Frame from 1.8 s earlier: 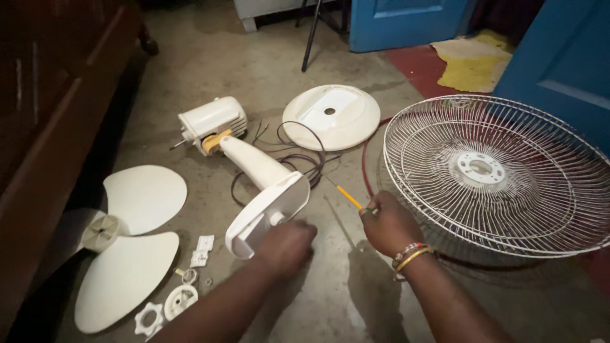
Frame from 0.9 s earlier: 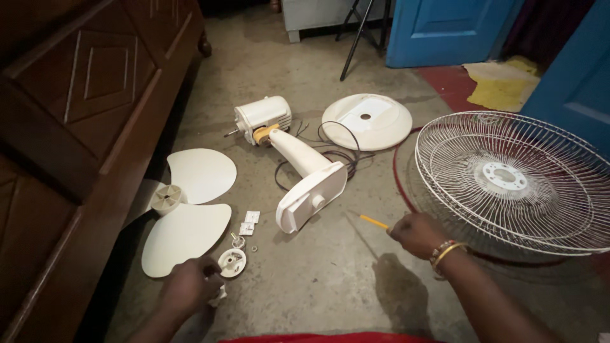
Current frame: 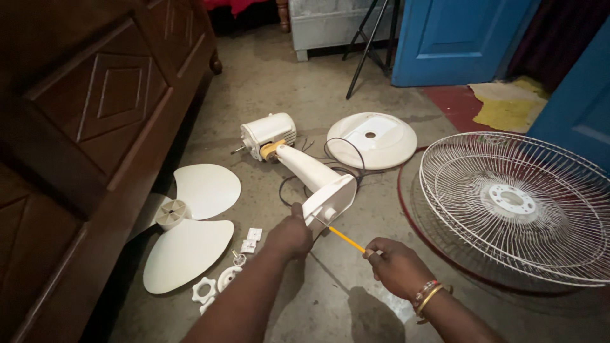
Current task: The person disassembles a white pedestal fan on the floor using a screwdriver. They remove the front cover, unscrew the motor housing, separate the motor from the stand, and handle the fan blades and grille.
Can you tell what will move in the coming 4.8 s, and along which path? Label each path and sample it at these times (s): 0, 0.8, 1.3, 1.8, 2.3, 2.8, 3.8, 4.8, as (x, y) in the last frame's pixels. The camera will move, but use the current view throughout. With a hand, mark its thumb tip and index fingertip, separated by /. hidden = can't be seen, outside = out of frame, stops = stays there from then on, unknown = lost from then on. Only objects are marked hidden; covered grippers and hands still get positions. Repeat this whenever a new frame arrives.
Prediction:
right hand: (367, 255)/(368, 259) (365, 256)/(367, 261) (366, 253)/(369, 259) (363, 253)/(367, 260) (360, 253)/(359, 258) (358, 249)/(369, 261) (362, 253)/(367, 276) (363, 243)/(362, 272)

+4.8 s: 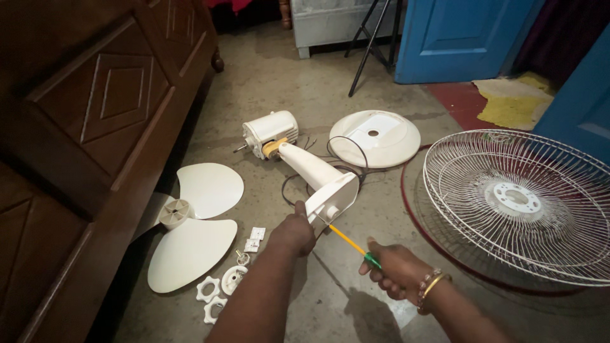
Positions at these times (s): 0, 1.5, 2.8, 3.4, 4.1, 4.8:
left hand: (310, 230)/(299, 211) (309, 235)/(298, 210) (300, 234)/(300, 214) (281, 243)/(304, 208) (276, 245)/(303, 208) (276, 254)/(304, 206)
right hand: (369, 243)/(368, 273) (366, 256)/(375, 275) (369, 246)/(362, 264) (366, 252)/(367, 267) stops

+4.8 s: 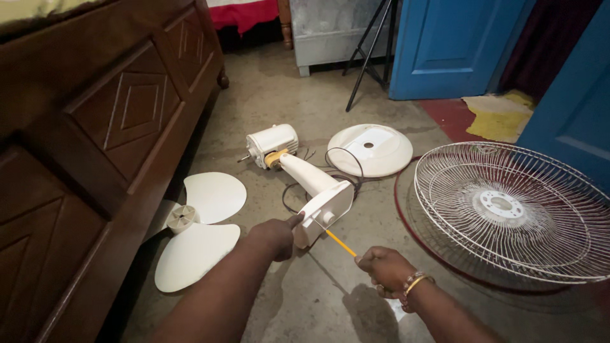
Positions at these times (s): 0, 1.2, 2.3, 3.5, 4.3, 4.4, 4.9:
left hand: (275, 255)/(302, 212) (276, 257)/(299, 212) (274, 254)/(297, 211) (274, 258)/(298, 213) (271, 257)/(297, 212) (272, 256)/(297, 211) (293, 231)/(301, 219)
right hand: (357, 257)/(364, 269) (360, 255)/(362, 271) (352, 263)/(361, 270) (357, 262)/(367, 261) (359, 254)/(359, 268) (355, 256)/(360, 264) (356, 250)/(368, 253)

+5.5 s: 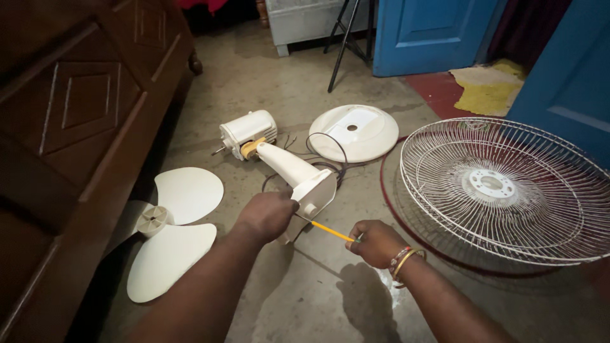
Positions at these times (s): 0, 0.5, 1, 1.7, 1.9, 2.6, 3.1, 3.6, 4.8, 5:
left hand: (289, 212)/(290, 212) (295, 208)/(291, 202) (283, 214)/(284, 199) (280, 216)/(278, 208) (281, 216)/(279, 208) (283, 217)/(277, 209) (283, 217)/(277, 208) (283, 218)/(277, 209) (284, 214)/(293, 208) (289, 210)/(290, 211)
right hand: (348, 247)/(355, 245) (355, 242)/(363, 241) (352, 239)/(355, 244) (348, 240)/(351, 245) (348, 240)/(350, 245) (351, 235)/(348, 251) (344, 246)/(342, 258) (346, 238)/(345, 255) (344, 251)/(355, 248) (346, 249)/(358, 246)

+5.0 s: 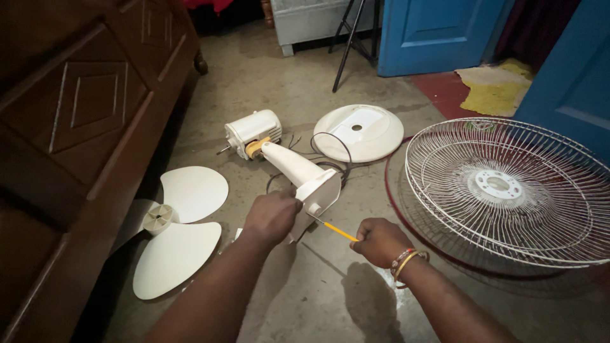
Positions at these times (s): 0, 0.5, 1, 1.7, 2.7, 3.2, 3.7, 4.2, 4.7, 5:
yellow and green screwdriver: (352, 238) (349, 228) (349, 232) (363, 222) (344, 202) (345, 191) stops
white fan stand with motor: (291, 167) (292, 165) (292, 165) (294, 164) (279, 136) (277, 126) stops
left hand: (296, 208)/(296, 209) (236, 266)/(233, 265) (217, 301)/(211, 287) (302, 218)/(284, 211) (270, 144)/(249, 142) (264, 124)/(244, 127) (265, 126)/(246, 129) stops
right hand: (352, 247)/(365, 245) (354, 236)/(358, 242) (353, 238)/(357, 244) (365, 232)/(369, 232) (352, 207)/(353, 205) (353, 198)/(355, 195) (347, 196)/(353, 197) (351, 198)/(356, 199) stops

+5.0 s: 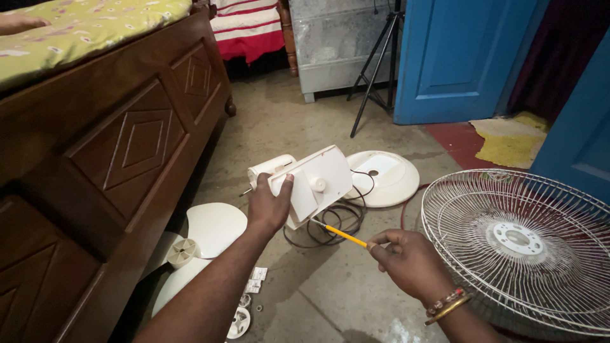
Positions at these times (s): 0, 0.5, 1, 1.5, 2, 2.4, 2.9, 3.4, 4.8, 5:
white fan stand with motor: (297, 176) (297, 176) (298, 177) (301, 180) (301, 191) (302, 191) stops
left hand: (291, 178)/(272, 178) (292, 178)/(272, 178) (292, 178)/(273, 179) (296, 184)/(275, 182) (305, 193)/(287, 194) (312, 196)/(291, 197) stops
right hand: (370, 248)/(372, 248) (371, 248)/(371, 248) (371, 248)/(373, 249) (365, 249)/(370, 241) (361, 254)/(368, 254) (363, 255)/(371, 258) (363, 257)/(364, 246) (360, 254)/(382, 253) (366, 255)/(386, 257) (372, 253)/(389, 267)

